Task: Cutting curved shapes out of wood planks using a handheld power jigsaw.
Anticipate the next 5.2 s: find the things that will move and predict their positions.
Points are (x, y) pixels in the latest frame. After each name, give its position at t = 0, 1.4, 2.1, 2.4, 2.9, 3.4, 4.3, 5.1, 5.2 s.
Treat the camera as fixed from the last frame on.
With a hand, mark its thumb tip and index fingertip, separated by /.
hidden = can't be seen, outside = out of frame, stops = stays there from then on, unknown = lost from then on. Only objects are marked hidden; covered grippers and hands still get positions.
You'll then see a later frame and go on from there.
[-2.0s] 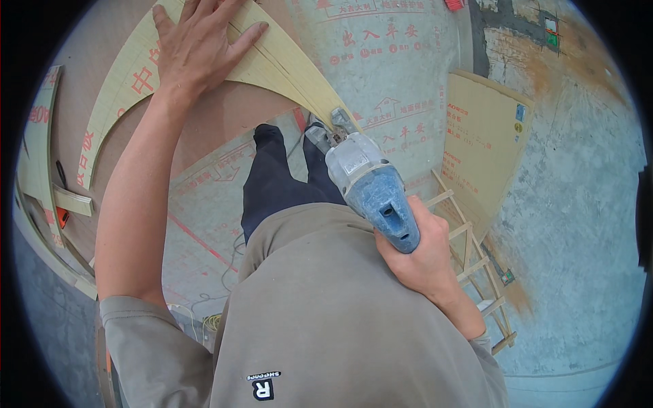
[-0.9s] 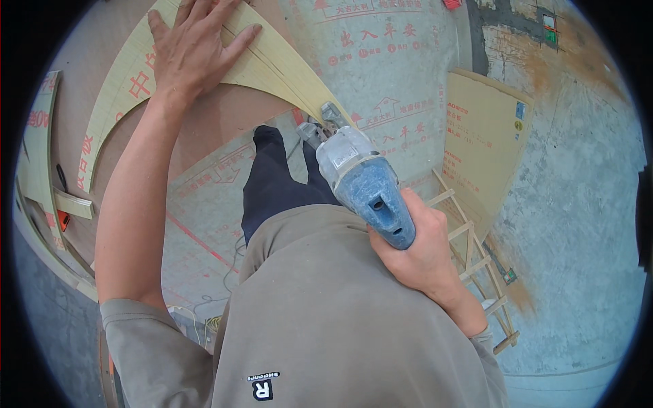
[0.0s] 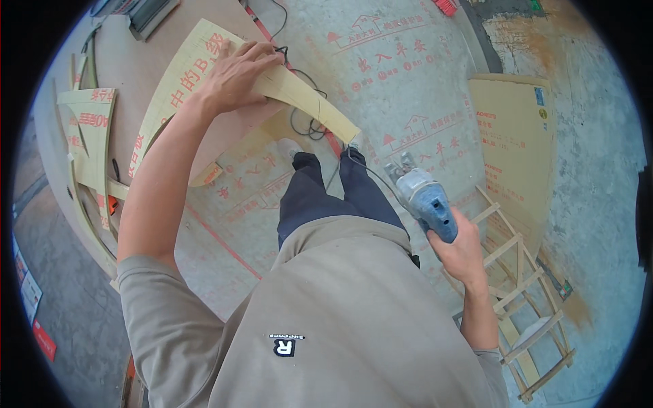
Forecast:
blue and grey power jigsaw: (423, 197) (456, 162) (424, 137) (340, 135) (181, 212) (189, 216) stops
curved plywood piece with red Chinese lettering: (204, 66) (221, 256) (263, 152) (275, 131) (232, 141) (202, 165) (190, 171) (186, 176) (185, 177)
left hand: (256, 101)/(280, 55) (131, 253)/(126, 242) (204, 188)/(211, 178) (239, 175)/(242, 168) (195, 219)/(201, 211) (190, 213)/(198, 205) (186, 212)/(196, 208) stops
right hand: (433, 231)/(438, 221) (460, 149)/(461, 144) (447, 160)/(453, 156) (410, 215)/(404, 179) (193, 230)/(182, 218) (198, 232)/(187, 219) (198, 229)/(185, 217) (193, 232)/(182, 220) (193, 232)/(182, 219)

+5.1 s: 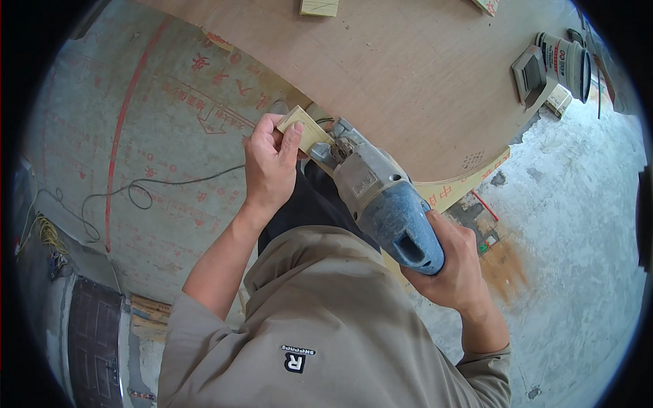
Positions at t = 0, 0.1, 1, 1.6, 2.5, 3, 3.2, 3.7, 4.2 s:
blue and grey power jigsaw: (382, 196) (381, 195) (386, 195) (383, 193) (474, 293) (443, 269) (414, 260) (416, 253) (441, 249)
curved plywood piece with red Chinese lettering: (431, 196) (430, 195) (434, 195) (434, 194) (407, 198) (393, 175) (397, 180) (415, 176) (425, 160)
left hand: (300, 121)/(297, 127) (301, 121)/(297, 127) (303, 122)/(300, 127) (304, 121)/(300, 127) (315, 116)/(316, 105) (349, 166)/(353, 158) (370, 188)/(373, 178) (381, 187)/(386, 172) (399, 171)/(401, 164)
right hand: (406, 258)/(411, 232) (406, 258)/(410, 230) (411, 258)/(415, 232) (409, 258)/(413, 230) (462, 326)/(469, 316) (444, 276)/(446, 272) (417, 260)/(417, 259) (418, 256)/(417, 256) (444, 254)/(443, 253)

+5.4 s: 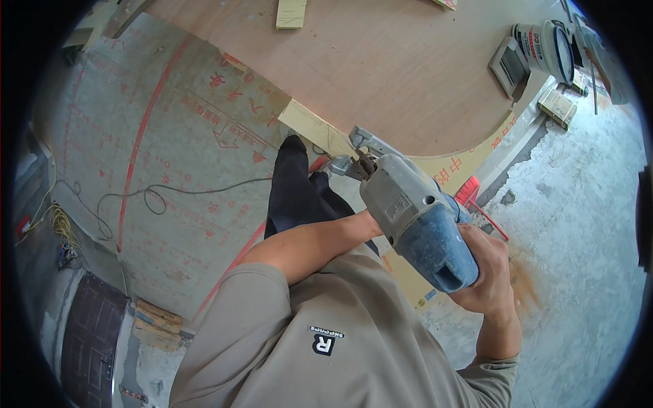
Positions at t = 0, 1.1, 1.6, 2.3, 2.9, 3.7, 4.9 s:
blue and grey power jigsaw: (415, 216) (405, 201) (376, 183) (376, 183) (371, 180) (370, 177) (462, 232)
curved plywood piece with red Chinese lettering: (434, 171) (444, 175) (437, 175) (436, 173) (444, 172) (442, 171) (397, 177)
left hand: (419, 206)/(430, 197) (424, 193)/(436, 169) (426, 199)/(443, 180) (425, 178)/(435, 180) (439, 179)/(438, 184) (436, 180)/(435, 185) (432, 207)/(447, 183)
right hand: (441, 272)/(445, 234) (434, 258)/(434, 220) (407, 236)/(404, 203) (408, 237)/(407, 208) (402, 230)/(401, 207) (401, 229)/(399, 205) (461, 298)/(472, 270)

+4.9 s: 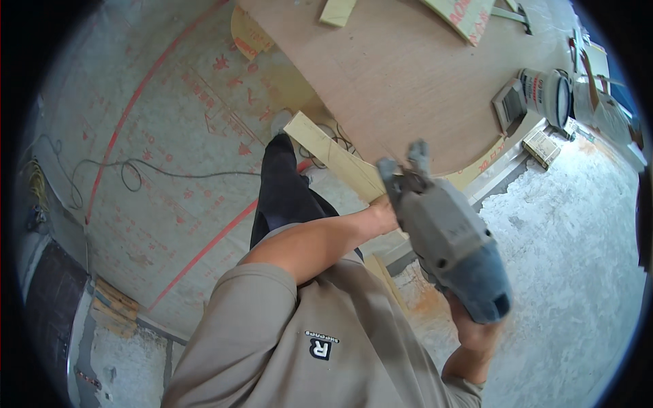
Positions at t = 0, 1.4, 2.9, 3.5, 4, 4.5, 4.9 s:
blue and grey power jigsaw: (454, 243) (375, 303) (453, 289) (470, 273) (404, 203) (380, 180) (379, 185)
curved plywood piece with red 62 marking: (462, 14) (462, 14) (411, 205) (400, 208) (429, 200) (443, 195) (434, 200)
right hand: (448, 303)/(461, 278) (372, 304)/(370, 306) (450, 301)/(448, 302) (468, 309)/(477, 291) (429, 254)/(432, 231) (406, 228)/(404, 203) (406, 233)/(406, 217)

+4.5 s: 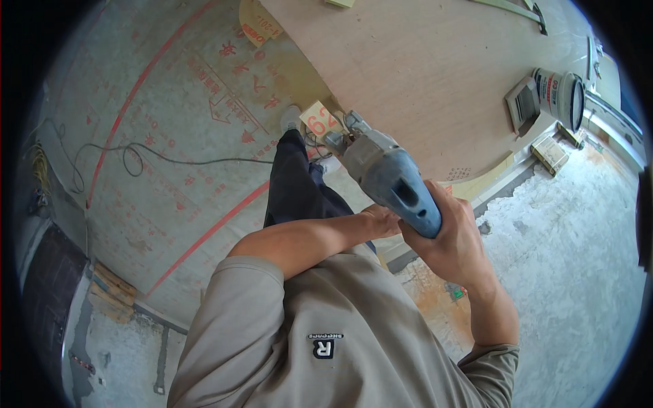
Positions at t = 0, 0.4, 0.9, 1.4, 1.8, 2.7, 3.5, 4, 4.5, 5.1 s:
blue and grey power jigsaw: (384, 170) (382, 175) (389, 184) (385, 177) (384, 174) (379, 170) (379, 170) (374, 165) (372, 160) (372, 158)
left hand: (396, 195)/(408, 176) (401, 190)/(419, 184) (406, 191)/(420, 193) unknown
right hand: (409, 224)/(408, 196) (410, 230)/(410, 212) (414, 238)/(413, 216) (410, 232)/(408, 207) (407, 232)/(406, 205) (405, 230)/(403, 198) (407, 231)/(404, 198) (404, 226)/(400, 197) stops

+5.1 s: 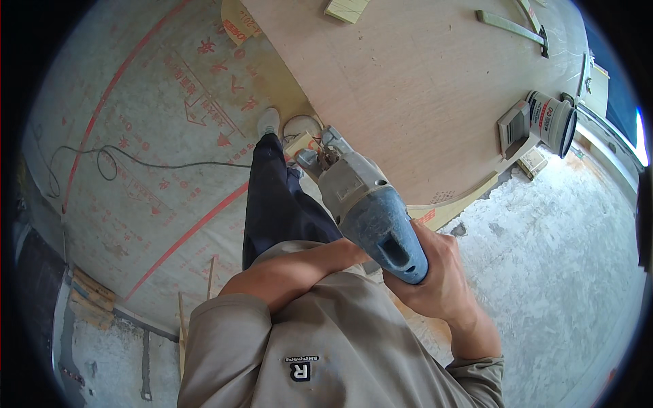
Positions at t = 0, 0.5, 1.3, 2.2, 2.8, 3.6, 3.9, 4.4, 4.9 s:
blue and grey power jigsaw: (363, 200) (397, 238) (442, 285) (410, 254) (381, 225) (368, 212) (367, 209) stops
curved plywood piece with red 62 marking: hidden (423, 220) (408, 260) (448, 254) (428, 236) (426, 226) (423, 226) stops
right hand: (390, 268)/(393, 245) (411, 306)/(420, 277) (432, 328)/(441, 314) (412, 305)/(421, 286) (398, 282)/(401, 263) (387, 274)/(391, 249) stops

